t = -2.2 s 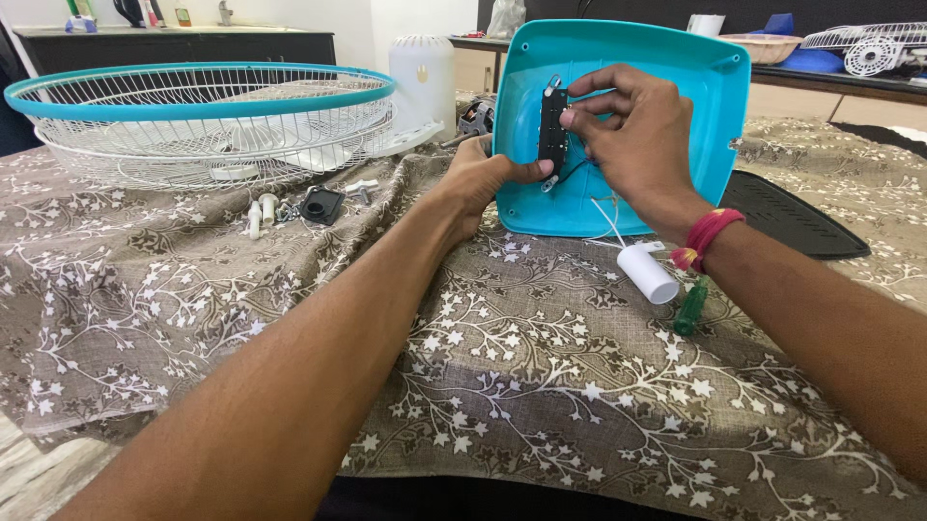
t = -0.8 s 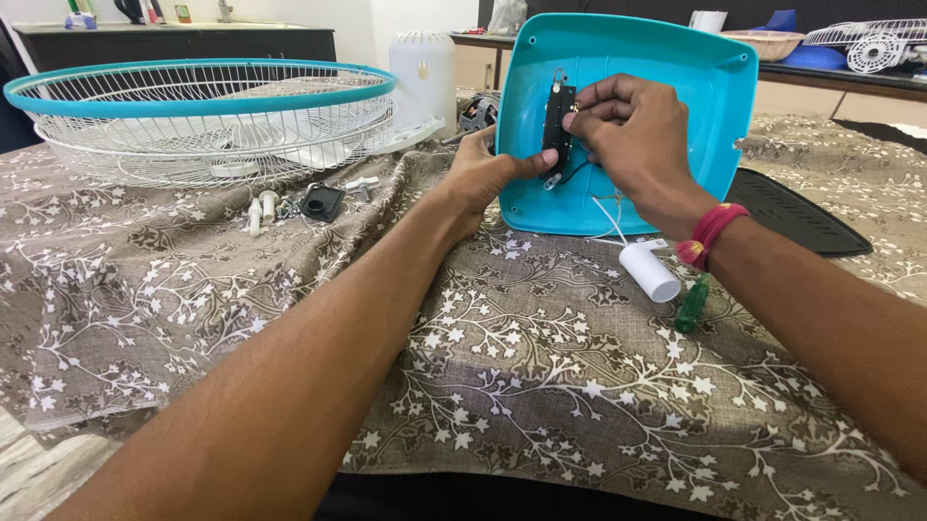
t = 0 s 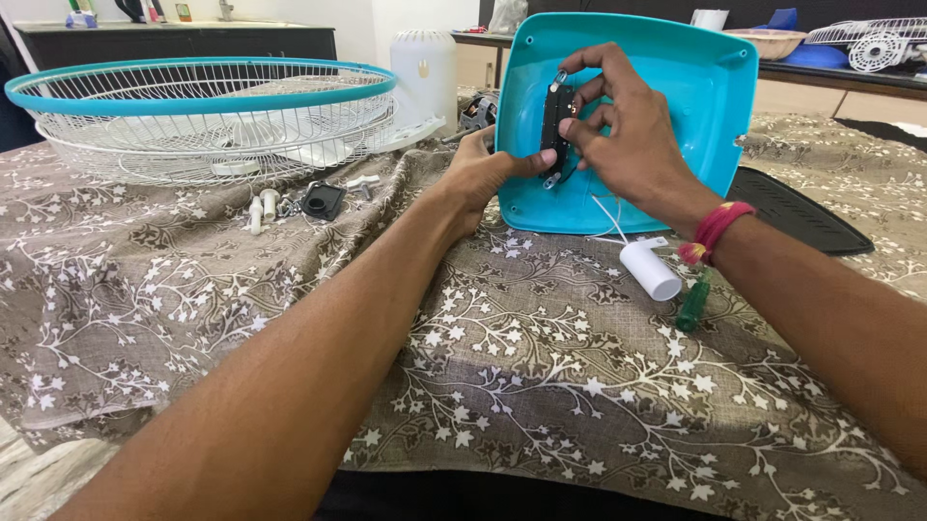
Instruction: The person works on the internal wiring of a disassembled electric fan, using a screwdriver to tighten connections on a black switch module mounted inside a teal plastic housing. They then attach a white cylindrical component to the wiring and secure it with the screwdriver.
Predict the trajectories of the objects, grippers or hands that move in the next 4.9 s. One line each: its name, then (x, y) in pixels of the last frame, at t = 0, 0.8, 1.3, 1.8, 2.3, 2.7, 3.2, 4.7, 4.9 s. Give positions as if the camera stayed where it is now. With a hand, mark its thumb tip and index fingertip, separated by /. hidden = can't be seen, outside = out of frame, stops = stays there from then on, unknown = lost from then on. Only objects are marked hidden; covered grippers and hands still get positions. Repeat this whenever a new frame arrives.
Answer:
left hand: (554, 160)/(536, 137) (556, 159)/(542, 136) (555, 158)/(537, 134) (555, 158)/(536, 134) (551, 157)/(531, 132) (550, 156)/(530, 129) (552, 157)/(542, 143) (550, 154)/(540, 142) (542, 131)/(540, 142)
right hand: (566, 127)/(568, 70) (567, 128)/(559, 71) (565, 128)/(559, 66) (567, 126)/(562, 69) (577, 152)/(572, 59) (587, 160)/(609, 77) (571, 151)/(592, 89) (564, 161)/(588, 99) (563, 161)/(588, 97)

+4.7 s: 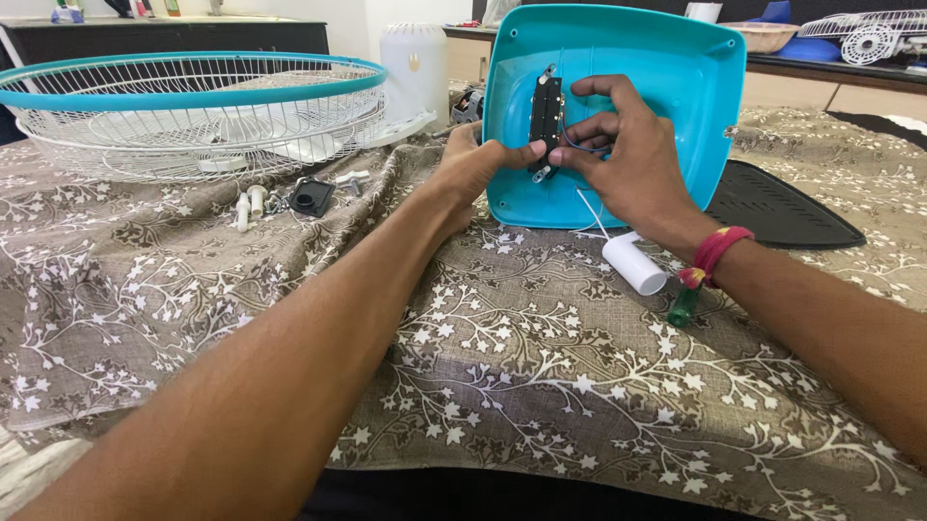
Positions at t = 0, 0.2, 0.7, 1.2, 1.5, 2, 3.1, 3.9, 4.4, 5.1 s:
left hand: (540, 150)/(530, 138) (531, 126)/(531, 138) (532, 124)/(529, 131) (532, 122)/(504, 103) (532, 112)/(530, 118) (527, 113)/(528, 126) (534, 114)/(529, 113) (541, 124)/(515, 118) (524, 138)/(512, 109) (529, 134)/(505, 117)
right hand: (554, 157)/(578, 94) (553, 157)/(577, 92) (553, 157)/(575, 91) (553, 157)/(573, 91) (552, 161)/(562, 94) (550, 162)/(556, 91) (552, 163)/(556, 89) (566, 130)/(581, 64) (415, 145)/(410, 136) (336, 206)/(318, 195)

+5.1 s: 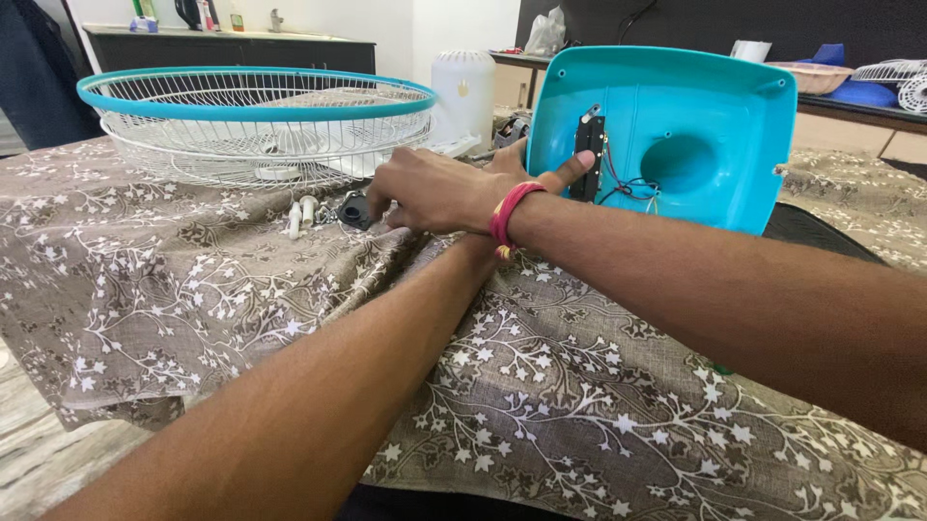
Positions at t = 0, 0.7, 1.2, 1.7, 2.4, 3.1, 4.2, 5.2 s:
small metal screw: hidden hidden (506, 115) (660, 106) (611, 135) (609, 117) (605, 116) (601, 118)
left hand: (577, 167)/(552, 148) (591, 169)/(550, 165) (586, 177)/(559, 169) (593, 165)/(560, 165) (594, 168)/(561, 169) (603, 169)/(569, 167) stops
right hand: (389, 226)/(372, 215) (414, 220)/(399, 227) (455, 115)/(461, 111) (662, 100)/(654, 93) (616, 139)/(618, 134) (616, 126)/(617, 119) (612, 124)/(614, 122) (611, 116)/(620, 111)

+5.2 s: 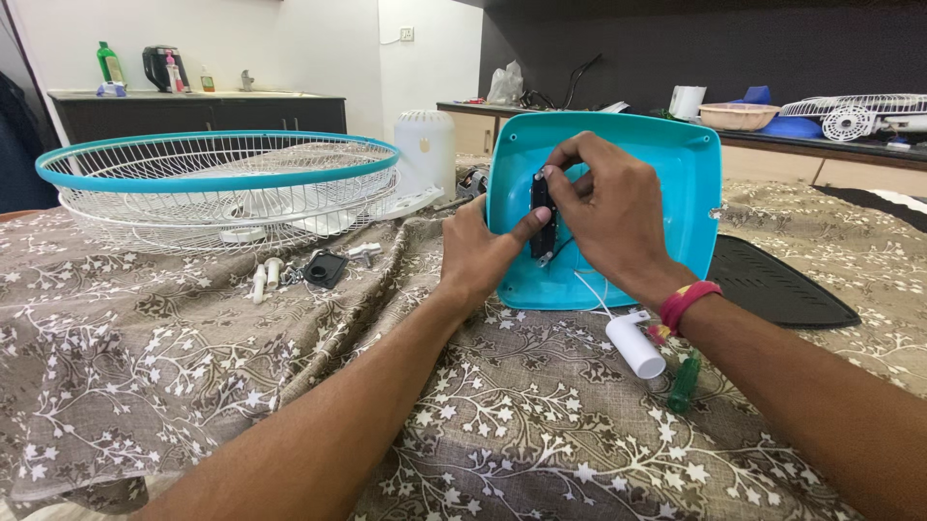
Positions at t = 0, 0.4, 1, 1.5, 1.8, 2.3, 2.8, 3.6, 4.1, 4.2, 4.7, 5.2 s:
left hand: (551, 215)/(523, 218) (549, 216)/(521, 217) (550, 217)/(521, 219) (551, 216)/(522, 218) (549, 217)/(520, 219) (550, 217)/(519, 219) (551, 217)/(520, 219) (549, 218)/(519, 218) (550, 218)/(518, 216) (551, 217)/(520, 215) (552, 216)/(523, 217) (551, 214)/(492, 186)
right hand: (550, 171)/(558, 165) (553, 169)/(557, 171) (550, 171)/(560, 167) (546, 173)/(558, 169) (540, 171)/(558, 172) (537, 160)/(561, 178) (545, 171)/(562, 170) (543, 163)/(566, 177) (541, 164)/(564, 176) (542, 157)/(561, 171) (599, 193)/(607, 198) (694, 391)/(652, 387)

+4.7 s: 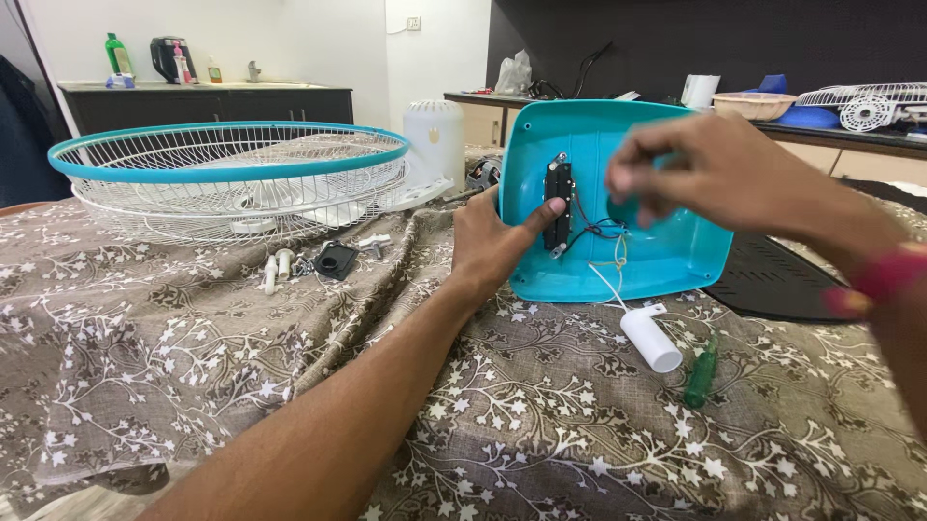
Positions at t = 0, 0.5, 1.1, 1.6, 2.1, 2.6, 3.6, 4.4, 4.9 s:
green-handled screwdriver: (702, 372) (691, 378) (776, 221) (676, 155) (678, 154) (626, 155) (607, 149) (599, 150) (601, 144)
left hand: (565, 206)/(535, 208) (565, 205)/(504, 176) (568, 250)/(509, 185) (567, 260)/(529, 209) stops
right hand: (614, 183)/(621, 188) (709, 385)/(666, 380) (805, 213)/(789, 185) (656, 166)/(683, 110) (654, 154)/(691, 133) (596, 156)/(631, 137) (583, 153)/(605, 125) (569, 153)/(584, 124) (592, 144)/(599, 108)

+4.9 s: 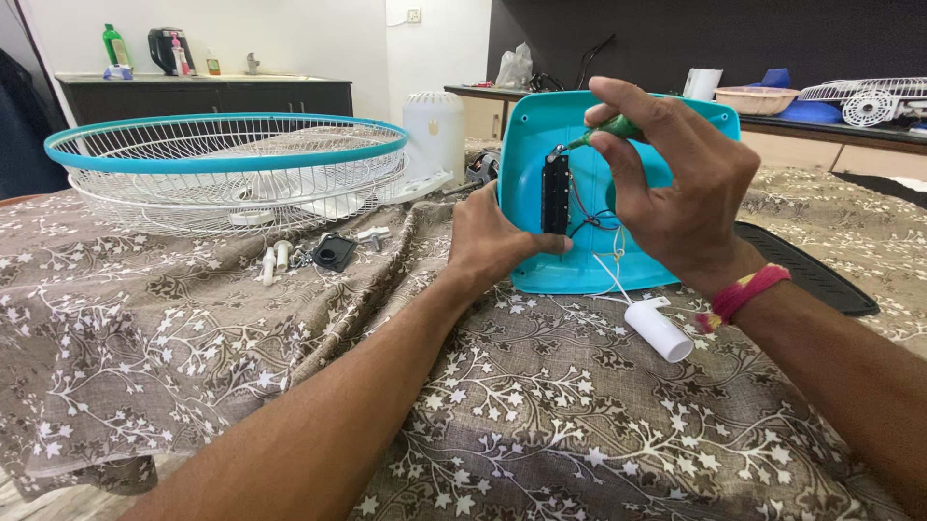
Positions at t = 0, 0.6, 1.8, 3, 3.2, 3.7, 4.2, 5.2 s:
green-handled screwdriver: (605, 130) (601, 135) (615, 131) (623, 139) (624, 144) (607, 144) (608, 134) (602, 138)
right hand: (596, 130)/(604, 93) (589, 135)/(592, 106) (582, 133)/(602, 99) (575, 132)/(598, 91) (579, 136)/(609, 118) (566, 146)/(574, 118) (577, 137)/(583, 90) (606, 125)/(589, 104)

